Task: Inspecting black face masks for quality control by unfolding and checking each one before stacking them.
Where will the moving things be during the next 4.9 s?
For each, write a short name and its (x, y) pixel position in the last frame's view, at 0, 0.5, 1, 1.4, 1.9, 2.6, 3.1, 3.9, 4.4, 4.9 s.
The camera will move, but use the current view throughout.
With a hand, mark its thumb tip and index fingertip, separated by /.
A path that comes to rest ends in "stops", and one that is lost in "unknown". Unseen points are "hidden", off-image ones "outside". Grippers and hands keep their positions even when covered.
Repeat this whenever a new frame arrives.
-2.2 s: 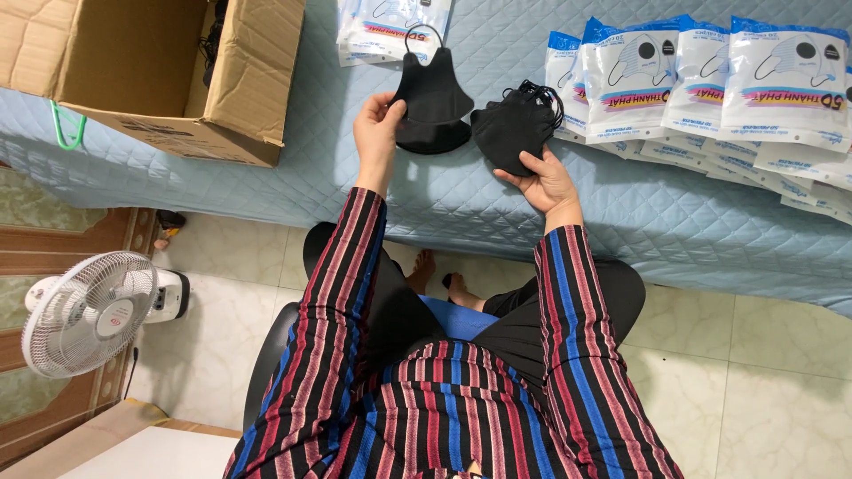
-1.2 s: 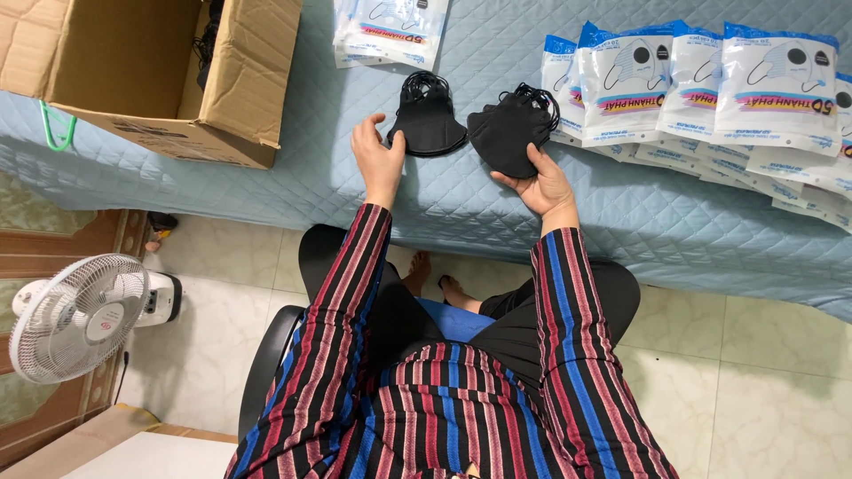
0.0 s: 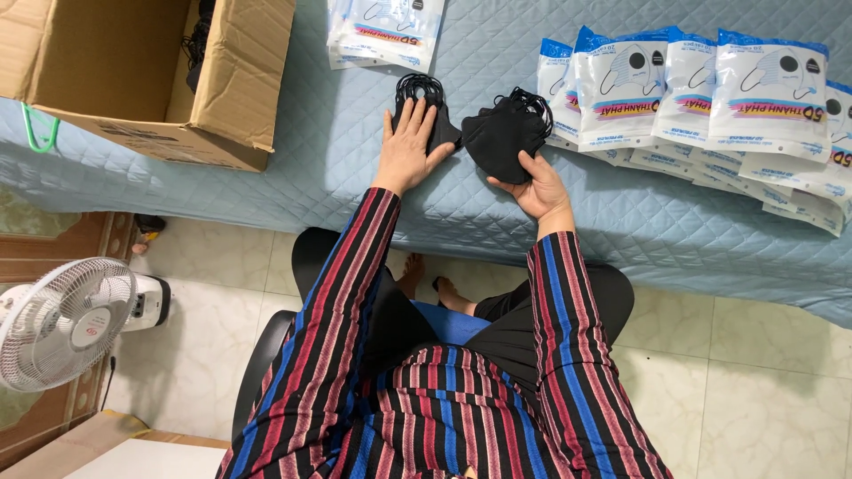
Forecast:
black face mask: hidden (510, 140) (506, 140) (489, 136) (428, 119) stops
left hand: (455, 144)/(436, 107) (480, 141)/(466, 112) (470, 143)/(468, 136) (448, 136)/(451, 126) (394, 128)/(394, 118) (405, 136)/(387, 113) (428, 162)/(392, 104) (428, 158)/(391, 106) (429, 158)/(391, 106) (448, 144)/(417, 100)

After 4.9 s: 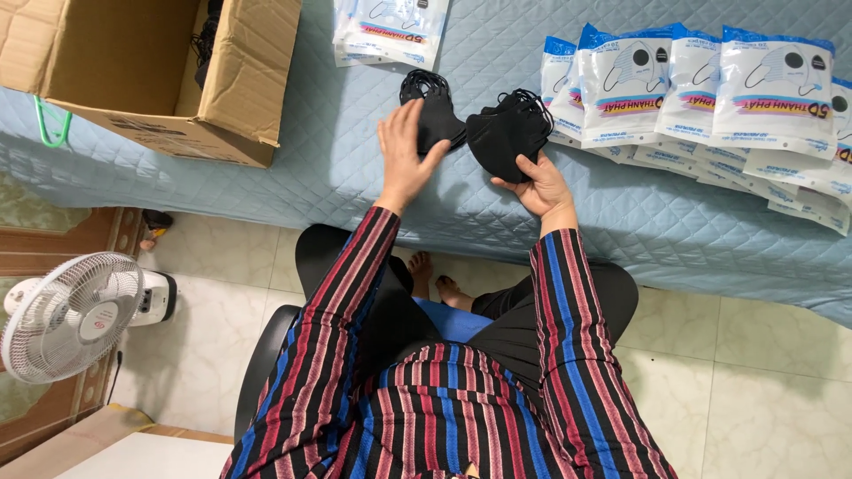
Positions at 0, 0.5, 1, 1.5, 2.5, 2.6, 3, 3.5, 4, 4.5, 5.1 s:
black face mask: hidden (507, 138) (491, 134) (421, 111) (432, 116) stops
left hand: (451, 142)/(421, 98) (480, 147)/(473, 112) (453, 134)/(453, 123) (392, 127)/(387, 115) (433, 152)/(397, 99) (438, 157)/(399, 94) (438, 153)/(399, 100) (438, 153)/(401, 102) (440, 151)/(402, 100) (440, 152)/(403, 102) (442, 134)/(418, 94)
right hand: (517, 158)/(517, 134) (515, 158)/(517, 132) (516, 157)/(517, 135) (520, 154)/(519, 133) (520, 154)/(519, 133) (520, 154)/(518, 134) (521, 153)/(518, 135) (525, 150)/(517, 131) (516, 156)/(519, 131) (500, 155)/(511, 143) (505, 151)/(514, 141)

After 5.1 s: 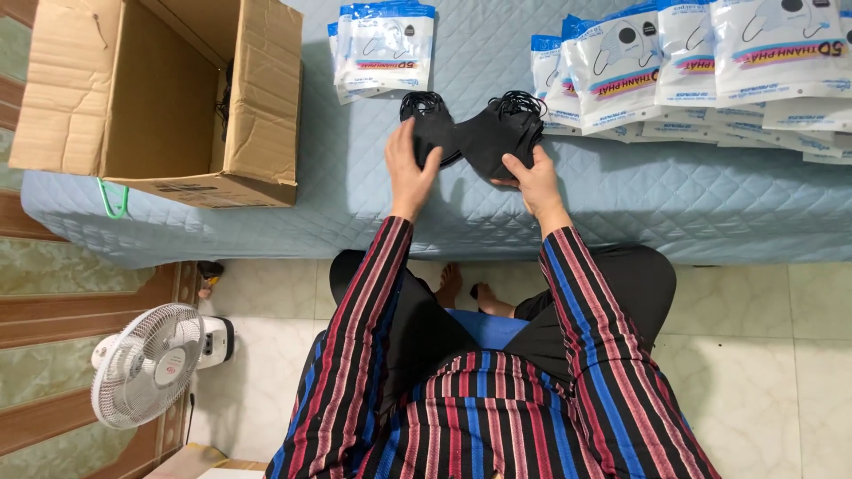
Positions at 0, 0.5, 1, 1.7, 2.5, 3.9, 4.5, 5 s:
black face mask: hidden (498, 138) (489, 141) (430, 136) (431, 140) hidden hidden hidden
black face mask: hidden hidden hidden hidden (503, 137) (428, 114) (430, 136) (424, 136)
left hand: (441, 149)/(412, 116) (476, 156)/(458, 118) (459, 144)/(459, 137) (405, 148)/(403, 142) (409, 147)/(383, 131) (406, 129)/(402, 125) (409, 149)/(401, 132) (425, 198)/(383, 161)
right hand: (504, 153)/(513, 142) (500, 156)/(509, 143) (504, 154)/(512, 141) (523, 145)/(521, 149) (511, 152)/(517, 141) stops

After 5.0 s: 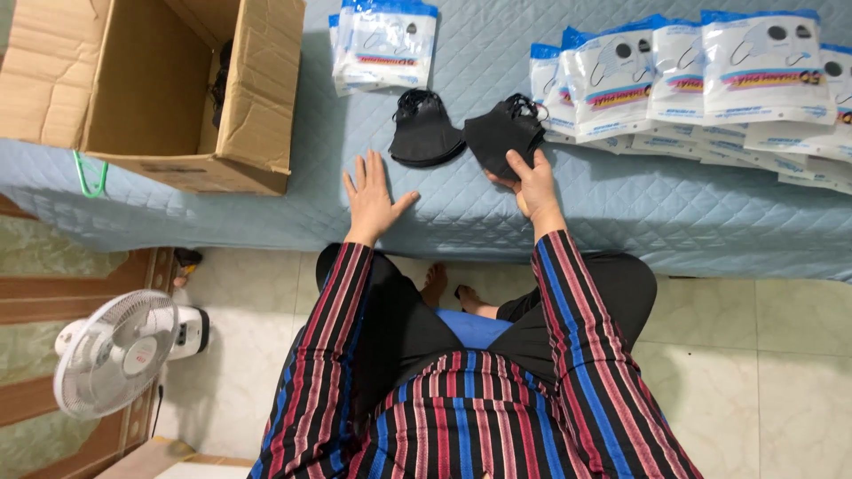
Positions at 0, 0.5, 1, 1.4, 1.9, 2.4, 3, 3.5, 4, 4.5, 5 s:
black face mask: hidden hidden hidden hidden hidden (505, 135) (491, 137) (484, 142) (463, 124) (416, 127) (404, 129)
left hand: (419, 192)/(379, 152) (419, 189)/(380, 152) (409, 216)/(380, 150) (388, 216)/(389, 152) (400, 203)/(396, 147) (483, 150)/(470, 117) (474, 145)/(468, 128) (461, 140)/(458, 123) (443, 128)/(441, 119) (396, 135)/(398, 132) (398, 139)/(384, 132)

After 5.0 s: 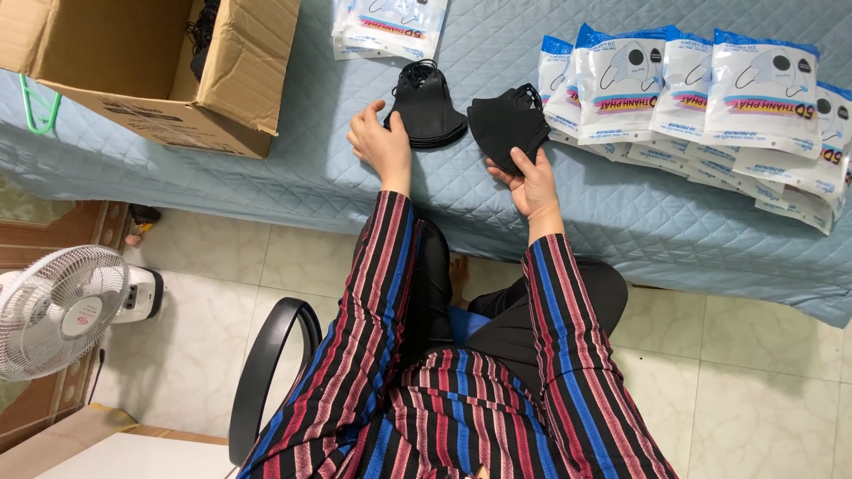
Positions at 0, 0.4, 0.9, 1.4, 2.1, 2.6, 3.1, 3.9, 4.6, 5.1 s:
black face mask: hidden hidden (501, 131) (498, 127) (484, 117) (428, 99) (426, 108) (419, 103) stops
left hand: (396, 116)/(382, 106) (432, 111)/(422, 99) (473, 130)/(459, 109) (469, 134)/(461, 124) (453, 120)/(451, 110) (404, 113)/(393, 99) (398, 120)/(389, 108) (438, 112)/(427, 100) (469, 131)/(459, 115) (463, 131)/(459, 122)

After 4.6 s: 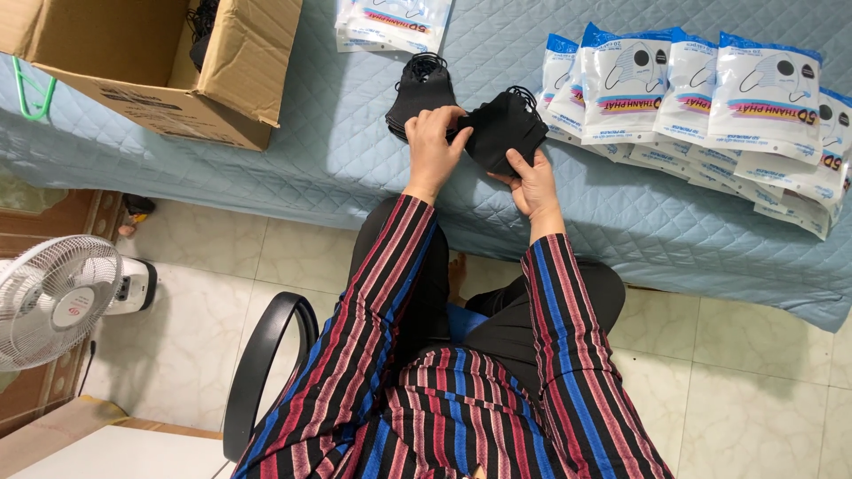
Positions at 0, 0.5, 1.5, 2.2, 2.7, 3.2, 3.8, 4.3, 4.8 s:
black face mask: (503, 130) (500, 128) (429, 102) (430, 106) (421, 97) (421, 97) (421, 97) (421, 97) hidden
black face mask: hidden hidden hidden hidden hidden (503, 134) (503, 133) (495, 121) (452, 95)
left hand: (473, 129)/(464, 113) (467, 128)/(463, 120) (406, 113)/(397, 103) (402, 117)/(388, 106) (452, 109)/(438, 88) (478, 129)/(465, 103) (480, 133)/(468, 100) (474, 128)/(470, 123) (424, 101)/(419, 93)
right hand: (508, 149)/(515, 139) (512, 146)/(518, 138) (541, 136)/(517, 142) (533, 138)/(519, 143) (520, 140)/(516, 139) (511, 145)/(512, 140) stops

